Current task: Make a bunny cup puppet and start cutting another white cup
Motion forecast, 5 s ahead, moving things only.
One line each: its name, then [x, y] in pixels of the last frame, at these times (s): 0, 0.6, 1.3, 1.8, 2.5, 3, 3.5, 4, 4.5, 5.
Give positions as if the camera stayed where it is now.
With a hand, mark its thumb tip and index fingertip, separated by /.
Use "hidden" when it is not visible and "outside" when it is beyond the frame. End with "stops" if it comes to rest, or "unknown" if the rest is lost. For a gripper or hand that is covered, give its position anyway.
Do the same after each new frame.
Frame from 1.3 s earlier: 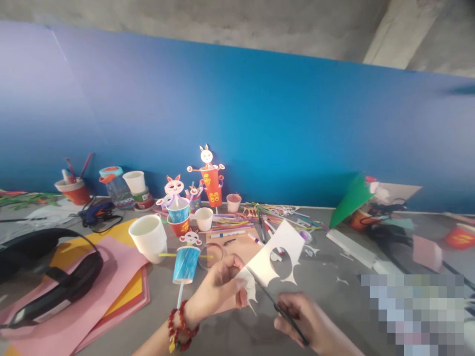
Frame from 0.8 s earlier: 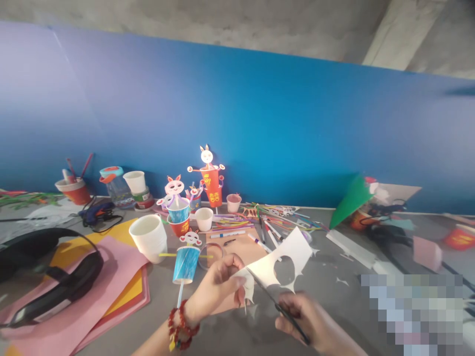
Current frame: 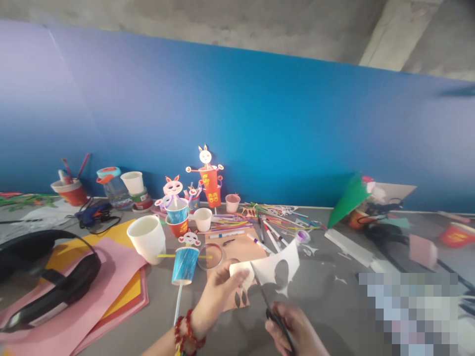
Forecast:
black-handled scissors: [270, 310] [269, 313] [270, 313] [269, 312] [271, 314] [270, 315] [270, 313] [271, 316] [274, 301] [260, 303]
white paper sheet with holes: [272, 270] [281, 286] [276, 286] [278, 290] [274, 294] [272, 295] [269, 294] [273, 297] [267, 274] [262, 280]
left hand: [249, 270]/[244, 281] [251, 277]/[251, 288] [253, 279]/[249, 283] [253, 276]/[251, 283] [252, 278]/[248, 283] [252, 278]/[246, 286] [252, 277]/[244, 285] [252, 276]/[245, 284] [246, 272]/[245, 280] [247, 271]/[242, 286]
right hand: [264, 317]/[278, 334] [269, 324]/[280, 340] [272, 326]/[278, 341] [273, 326]/[276, 340] [271, 328]/[282, 345] [267, 327]/[277, 345] [271, 326]/[276, 342] [270, 328]/[285, 346] [268, 315]/[272, 335] [258, 317]/[257, 328]

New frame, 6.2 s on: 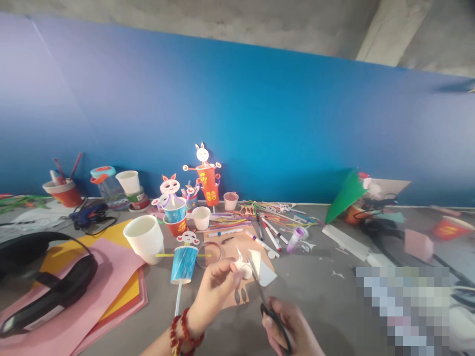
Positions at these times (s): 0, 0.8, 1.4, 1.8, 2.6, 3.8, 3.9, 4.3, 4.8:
black-handled scissors: [264, 302] [267, 306] [265, 303] [268, 305] [269, 306] [271, 308] [270, 307] [266, 305] [266, 306]
white paper sheet with holes: [260, 269] [257, 263] [260, 264] [257, 263] [259, 264] [264, 266] [262, 267] [274, 280] [271, 280]
left hand: [243, 269]/[237, 284] [243, 268]/[235, 279] [247, 274]/[238, 283] [246, 274]/[238, 284] [247, 275]/[238, 287] [246, 272]/[240, 283] [247, 272]/[242, 285] [252, 278]/[249, 294] [252, 277]/[249, 293]
right hand: [263, 315]/[270, 333] [262, 316]/[280, 333] [265, 317]/[273, 330] [266, 318]/[281, 330] [266, 321]/[281, 332] [264, 325]/[289, 332] [265, 321]/[287, 330] [260, 319]/[272, 333] [267, 319]/[274, 334]

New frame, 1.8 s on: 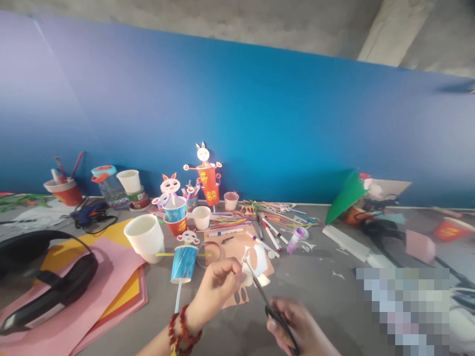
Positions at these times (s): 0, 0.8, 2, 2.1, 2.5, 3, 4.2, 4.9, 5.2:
white paper sheet with holes: [258, 263] [259, 264] [264, 266] [263, 267] [274, 279] [272, 279] stops
left hand: [246, 273]/[238, 284] [247, 275]/[238, 287] [246, 272]/[240, 283] [247, 272]/[242, 284] [252, 278]/[249, 294] [252, 277]/[249, 293] [252, 275]/[247, 292] [252, 275]/[244, 292] [251, 275]/[243, 292]
right hand: [266, 318]/[281, 330] [266, 321]/[280, 332] [263, 325]/[289, 332] [265, 321]/[287, 330] [260, 319]/[272, 332] [267, 319]/[273, 333] [270, 320]/[275, 334] [268, 320]/[279, 335] [271, 322]/[280, 336]

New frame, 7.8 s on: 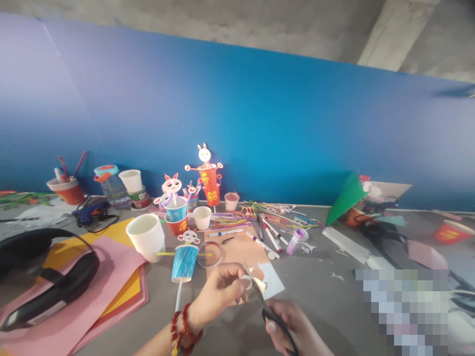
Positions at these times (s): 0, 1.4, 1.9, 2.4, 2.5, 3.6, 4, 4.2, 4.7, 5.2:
white paper sheet with holes: [269, 282] [295, 279] [295, 279] [295, 279] [291, 273] [287, 208] [287, 211] stops
small white oval cutout: hidden [238, 268] [247, 275] hidden hidden hidden [250, 278] [249, 277] [247, 265] hidden
left hand: [253, 279]/[242, 294] [243, 264]/[234, 279] [249, 271]/[248, 286] [249, 299]/[252, 309] [249, 301]/[254, 306] [251, 281]/[253, 288] [250, 279]/[254, 274] [250, 278]/[252, 275] [238, 270]/[239, 272] [223, 278]/[231, 285]
right hand: [268, 321]/[275, 335] [254, 310]/[263, 325] [279, 322]/[279, 319] unknown

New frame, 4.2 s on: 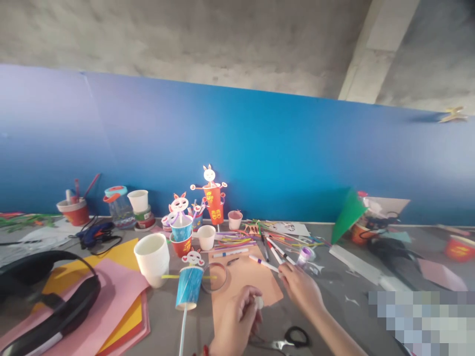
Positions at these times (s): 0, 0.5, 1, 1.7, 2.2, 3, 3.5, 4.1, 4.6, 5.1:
small white oval cutout: [259, 302] [256, 288] hidden hidden hidden [256, 297] stops
left hand: [260, 304]/[262, 300] [247, 293]/[249, 296] [232, 304]/[240, 313] [241, 317]/[249, 312] [246, 306]/[252, 312] [236, 303]/[244, 312] [237, 307]/[244, 314] [241, 306]/[249, 308] [242, 308]/[252, 305] [243, 313]/[252, 313]
right hand: [288, 275]/[279, 278] [263, 287]/[259, 294] [258, 298]/[256, 307] [256, 303]/[252, 302] [260, 305]/[256, 307] [262, 298]/[260, 303] [262, 298]/[253, 292] [280, 272]/[271, 267] [277, 269]/[271, 268] [268, 256]/[270, 250]

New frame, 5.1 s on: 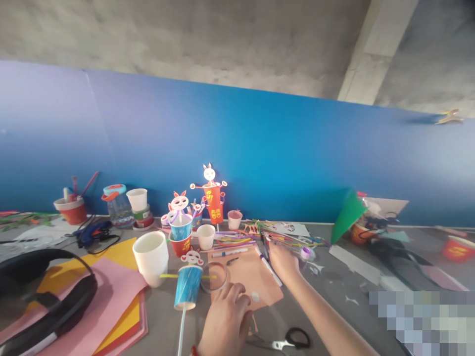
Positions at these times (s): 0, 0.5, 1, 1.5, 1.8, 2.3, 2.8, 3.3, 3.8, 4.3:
white marker with red end: [272, 242] [264, 260] [272, 290] [274, 292] [276, 294] [278, 298] [286, 300] [295, 321] [289, 275] [286, 279]
red marker cap: [268, 238] [251, 254] [251, 303] [254, 309] [254, 311] [258, 315] [257, 313] [256, 312] [262, 272] [268, 269]
left hand: [243, 312]/[252, 312] [243, 304]/[247, 278] [250, 306]/[251, 315] [261, 313]/[257, 324] [263, 314]/[258, 327] [267, 320]/[262, 335] [261, 322]/outside [264, 331]/[262, 324] [257, 323]/[260, 307] unknown
right hand: [267, 255]/[270, 249] [264, 262]/[259, 259] [257, 285]/[262, 301] [256, 289]/[263, 307] [255, 292]/[264, 309] [257, 293]/[265, 309] [267, 287]/[274, 300] [270, 310]/[263, 310] [269, 273]/[267, 272] [274, 275]/[268, 267]

